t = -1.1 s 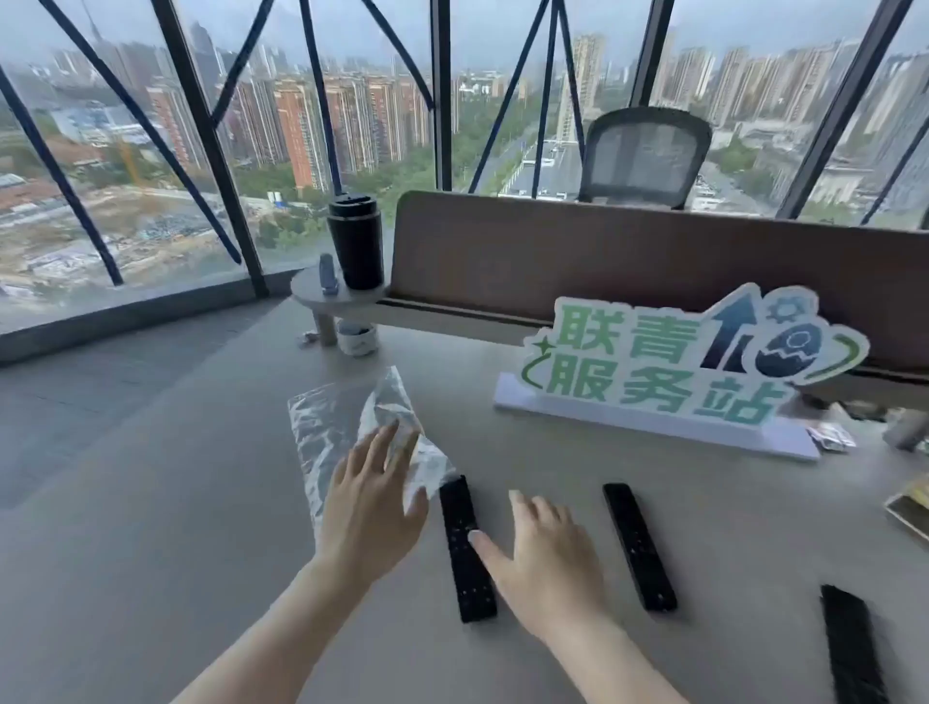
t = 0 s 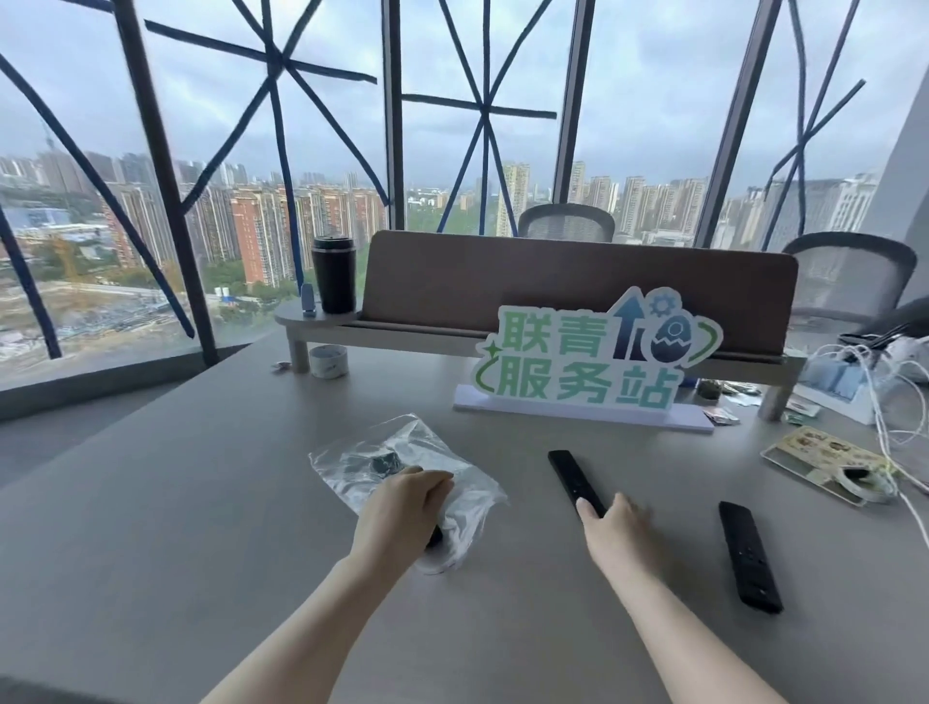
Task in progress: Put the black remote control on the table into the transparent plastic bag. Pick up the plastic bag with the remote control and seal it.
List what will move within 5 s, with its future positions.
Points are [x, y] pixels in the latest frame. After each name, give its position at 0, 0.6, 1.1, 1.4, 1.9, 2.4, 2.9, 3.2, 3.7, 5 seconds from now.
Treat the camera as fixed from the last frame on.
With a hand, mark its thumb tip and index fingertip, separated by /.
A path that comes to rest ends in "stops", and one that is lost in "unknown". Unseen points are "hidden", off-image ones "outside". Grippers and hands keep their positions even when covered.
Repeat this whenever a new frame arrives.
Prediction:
transparent plastic zip bag: [411, 486] [437, 490] [472, 517] [470, 521] [464, 524] [456, 525] [546, 480] [602, 529] [650, 533] [498, 475]
black remote control: [409, 499] [409, 499] [409, 499] [409, 499] [409, 499] [440, 503] [479, 508] [520, 573] [547, 568] [415, 516]
black remote control: [578, 486] [577, 542] [511, 533] [511, 533] [511, 533] [519, 532] [530, 531] [576, 607] [611, 599] [460, 539]
black remote control: [749, 556] [749, 556] [743, 542] [715, 556] [506, 521] [539, 535] [585, 555] [632, 608] [678, 616] [520, 569]
left hand: [445, 481]/[452, 487] [521, 456]/[513, 480] [533, 486]/[535, 489] [520, 507]/[517, 517] [503, 495]/[504, 508] [429, 588]/[452, 528] [462, 353]/[461, 341] [475, 404]/[471, 405] [589, 374]/[592, 380] [412, 316]/[419, 321]
right hand: [593, 498]/[610, 514] [605, 549]/[637, 577] [739, 554]/[774, 577] [728, 562]/[736, 592] [562, 544]/[560, 571] [561, 529]/[545, 518] [628, 351]/[616, 353] [665, 360]/[664, 385] [613, 360]/[615, 365] [636, 360]/[647, 388]

